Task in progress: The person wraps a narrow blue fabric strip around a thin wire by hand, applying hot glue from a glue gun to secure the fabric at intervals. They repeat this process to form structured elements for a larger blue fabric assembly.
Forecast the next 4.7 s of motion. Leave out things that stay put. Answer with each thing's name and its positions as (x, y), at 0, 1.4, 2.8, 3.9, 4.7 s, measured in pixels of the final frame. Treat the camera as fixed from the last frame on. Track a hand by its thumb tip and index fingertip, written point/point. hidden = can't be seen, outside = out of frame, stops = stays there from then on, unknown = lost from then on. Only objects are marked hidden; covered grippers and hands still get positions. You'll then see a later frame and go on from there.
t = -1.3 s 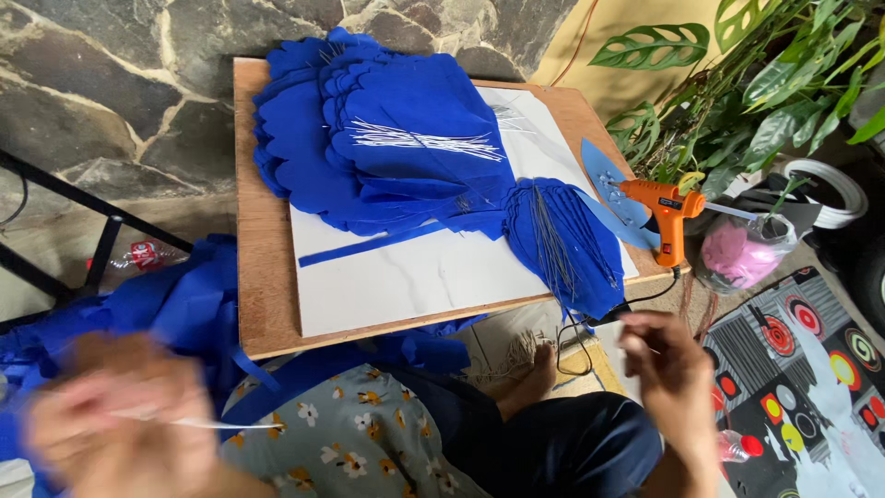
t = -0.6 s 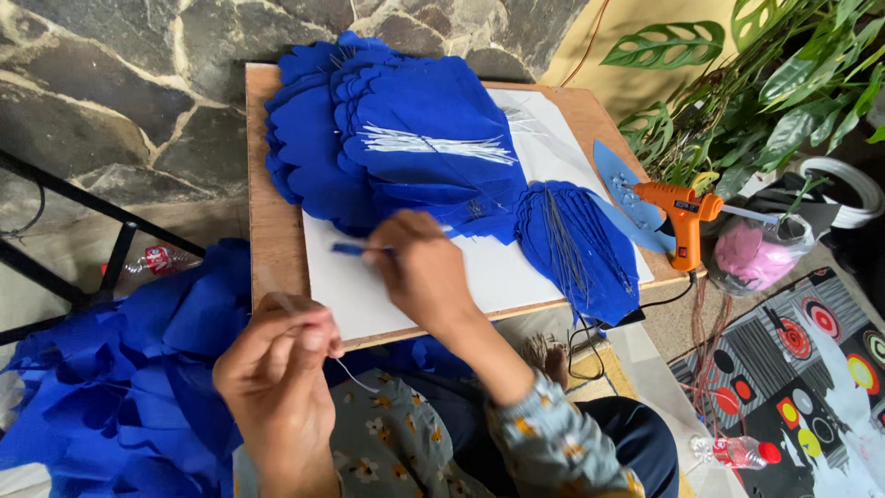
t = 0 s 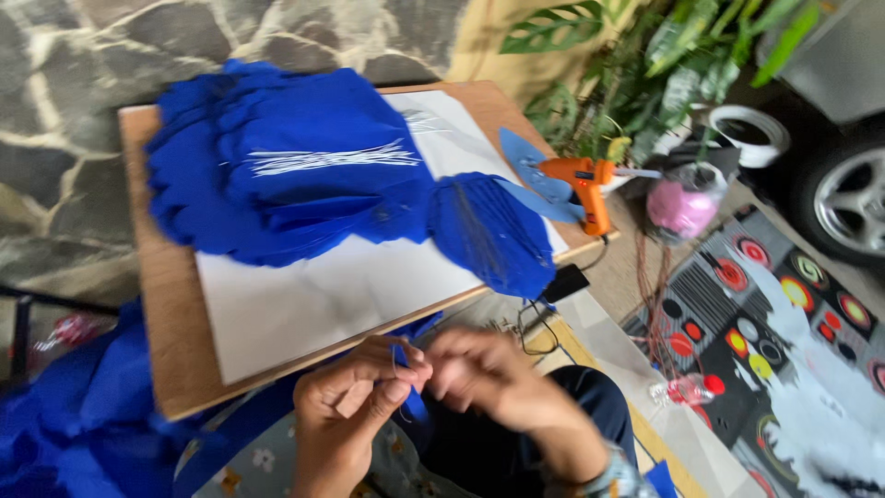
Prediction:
narrow blue fabric strip: (409, 387) (448, 399) (453, 398) (456, 406) (446, 374)
orange hot glue gun: (585, 180) (627, 286) (592, 337) (587, 341) (586, 345)
left hand: (405, 383)/(416, 382) (460, 338)/(462, 340) (472, 344)/(474, 357) (471, 348)/(477, 354) (482, 352)/(475, 346)
right hand: (437, 376)/(433, 387) (622, 319)/(608, 325) (582, 357)/(578, 359) (575, 363)/(574, 369) (575, 368)/(574, 363)

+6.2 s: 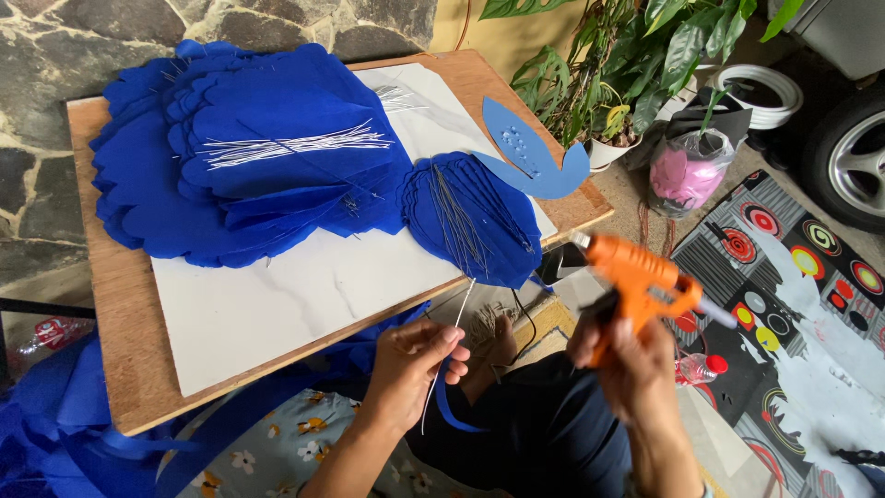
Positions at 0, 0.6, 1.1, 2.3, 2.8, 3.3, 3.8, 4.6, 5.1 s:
thin white wire: (445, 351) (439, 349) (429, 344) (451, 364) (467, 374) (473, 375) (476, 368) hidden hidden
narrow blue fabric strip: (444, 404) (440, 383) (437, 378) (538, 378) (539, 407) (545, 409) (549, 413) (542, 412) (527, 402)
orange hot glue gun: (637, 278) (566, 142) (561, 144) stops
left hand: (457, 333)/(462, 338) (446, 341)/(453, 341) (431, 336)/(439, 338) (455, 363)/(467, 358) (467, 378)/(476, 343) (469, 380)/(484, 334) (471, 379)/(489, 340) (463, 366)/(483, 340) (453, 371)/(487, 345)
right hand: (618, 324)/(598, 334) (558, 167)/(573, 183) (554, 184)/(577, 162) (521, 318)/(509, 301) (513, 331)/(503, 332) (517, 340)/(506, 337) (521, 343)/(513, 348) (511, 352)/(498, 336) (503, 346)/(501, 337)

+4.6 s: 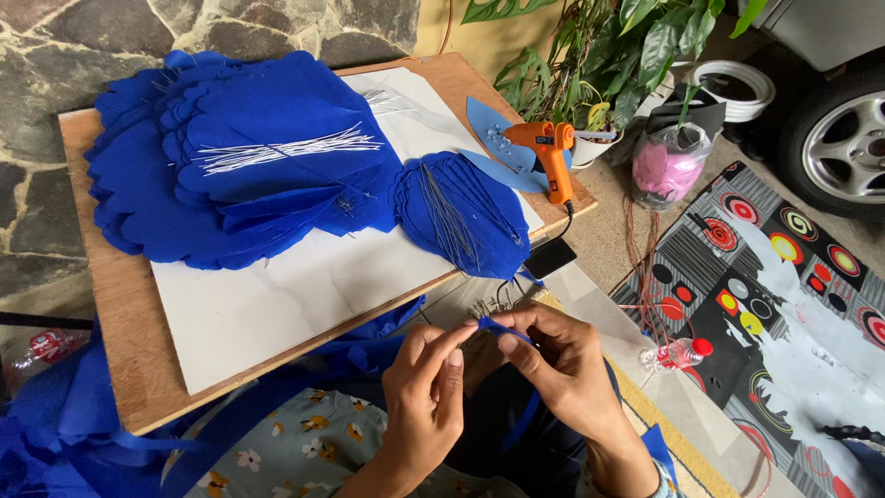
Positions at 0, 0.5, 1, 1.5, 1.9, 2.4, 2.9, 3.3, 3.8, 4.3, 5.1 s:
thin white wire: hidden hidden (485, 383) (478, 357) (470, 357) (454, 344) (464, 365) (484, 355) (460, 348) (465, 342) (449, 376)
narrow blue fabric strip: (534, 391) (520, 383) (528, 373) (516, 377) (503, 381) (489, 385) (502, 361) (511, 376) (491, 372) (495, 371) (492, 380)
left hand: (457, 352)/(476, 327) (448, 358)/(480, 330) (488, 380)/(497, 384) (475, 367)/(474, 368) (468, 368)/(463, 367) (448, 347)/(449, 348) (456, 349)/(483, 355) (481, 363)/(482, 358) (464, 355)/(457, 360) (459, 349)/(456, 358) (465, 355)/(457, 363)
right hand: (502, 337)/(490, 323) (495, 331)/(492, 324) (504, 336)/(504, 340) (498, 332)/(497, 331) (490, 337)/(484, 325) (476, 337)/(480, 327) (503, 315)/(509, 324) (502, 325)/(500, 320) (478, 330)/(477, 318) (489, 312)/(488, 319) (482, 324)/(481, 317)

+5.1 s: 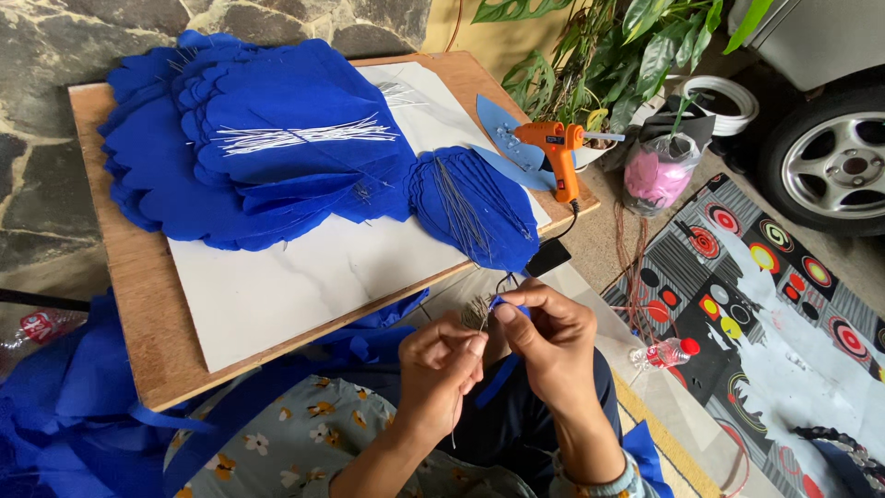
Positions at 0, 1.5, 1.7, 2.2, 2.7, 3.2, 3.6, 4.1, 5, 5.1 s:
thin white wire: (467, 360) (480, 327) (467, 321) (458, 320) (462, 313) (464, 322) (483, 343) (485, 332) stops
narrow blue fabric strip: (509, 364) (512, 373) (502, 372) (477, 396) (472, 301) (424, 380) (405, 323) (434, 299) (447, 354) (445, 352)
left hand: (482, 340)/(475, 348) (477, 334)/(467, 349) (470, 326)/(465, 335) (457, 324)/(456, 346) (458, 341)/(461, 311) (464, 336)/(468, 314) (480, 348)/(473, 365) (475, 339)/(433, 284) (482, 335)/(487, 325) (479, 335)/(489, 331)
right hand: (502, 310)/(500, 304) (508, 307)/(498, 304) (503, 313)/(496, 307) (472, 328)/(468, 312) (464, 347)/(455, 328) (597, 370)/(548, 365) (495, 332)/(495, 335) (510, 327)/(509, 323) (511, 321)/(504, 318) (508, 319)/(501, 317)

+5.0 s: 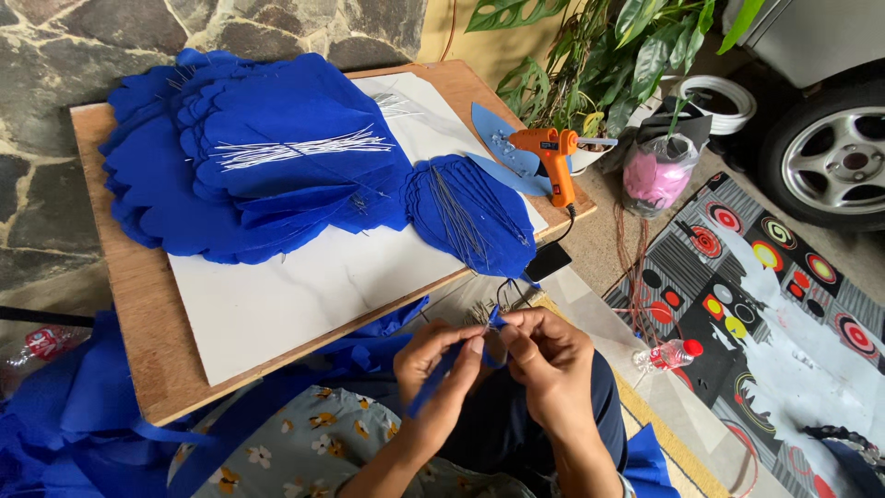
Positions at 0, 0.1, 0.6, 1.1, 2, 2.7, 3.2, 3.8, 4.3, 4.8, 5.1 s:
thin white wire: (484, 335) (485, 335) hidden hidden (564, 433) (538, 427) (522, 423) (514, 403) (520, 418) (528, 434) (523, 412)
narrow blue fabric strip: (445, 362) (443, 360) (463, 382) (480, 363) (540, 406) (511, 372) (528, 411) (516, 399) (514, 368) (508, 408) (514, 405)
left hand: (479, 342)/(484, 332) (476, 343)/(486, 338) (484, 343)/(485, 336) (484, 359)/(488, 342) (530, 385)/(523, 392) (494, 342)/(495, 349) (508, 364)/(510, 370) (497, 356)/(497, 364) (497, 343)/(499, 345) (502, 364)/(499, 368) (494, 349)/(492, 354)
right hand: (508, 327)/(501, 325) (505, 326)/(499, 324) (505, 334)/(502, 331) (501, 315)/(500, 318) (530, 395)/(522, 396) (502, 364)/(506, 356) (503, 379)/(506, 387) (510, 371)/(502, 365) (498, 359)/(504, 357) (504, 382)/(502, 382) (503, 371)/(502, 363)

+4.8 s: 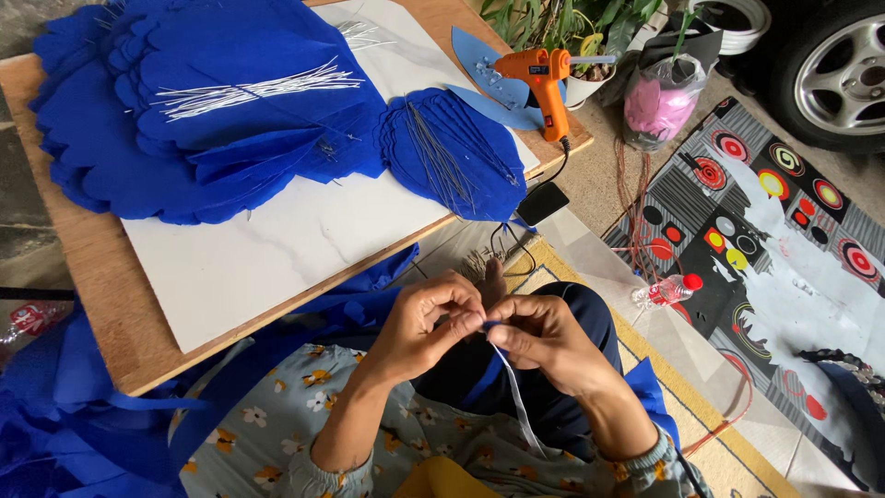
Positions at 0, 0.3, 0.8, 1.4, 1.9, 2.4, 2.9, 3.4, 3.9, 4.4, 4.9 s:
thin white wire: (514, 385) (510, 363) (510, 355) (488, 349) (495, 364) (503, 379) (503, 363) (504, 360) (506, 357) (490, 347) (471, 304)
narrow blue fabric strip: (494, 360) (500, 356) (504, 321) (494, 346) (500, 310) (517, 365) (508, 341) (498, 323) (511, 351) (504, 354) (489, 333)
left hand: (485, 316)/(482, 321) (477, 301)/(475, 307) (470, 289)/(479, 288) (475, 291)/(467, 301) (474, 290)/(473, 285) (484, 322)/(477, 322) (481, 310)/(477, 305) (470, 289)/(466, 291) (481, 299)/(488, 299) (479, 299)/(470, 303) (455, 278)/(455, 285)
right hand: (490, 334)/(488, 333) (489, 323)/(488, 314) (485, 317)/(493, 321) (487, 315)/(483, 315) (483, 309)/(487, 312) (480, 326)/(490, 338) (475, 317)/(486, 320) (478, 315)/(479, 304) (481, 310)/(490, 319) (488, 312)/(487, 321) (470, 313)/(471, 304)

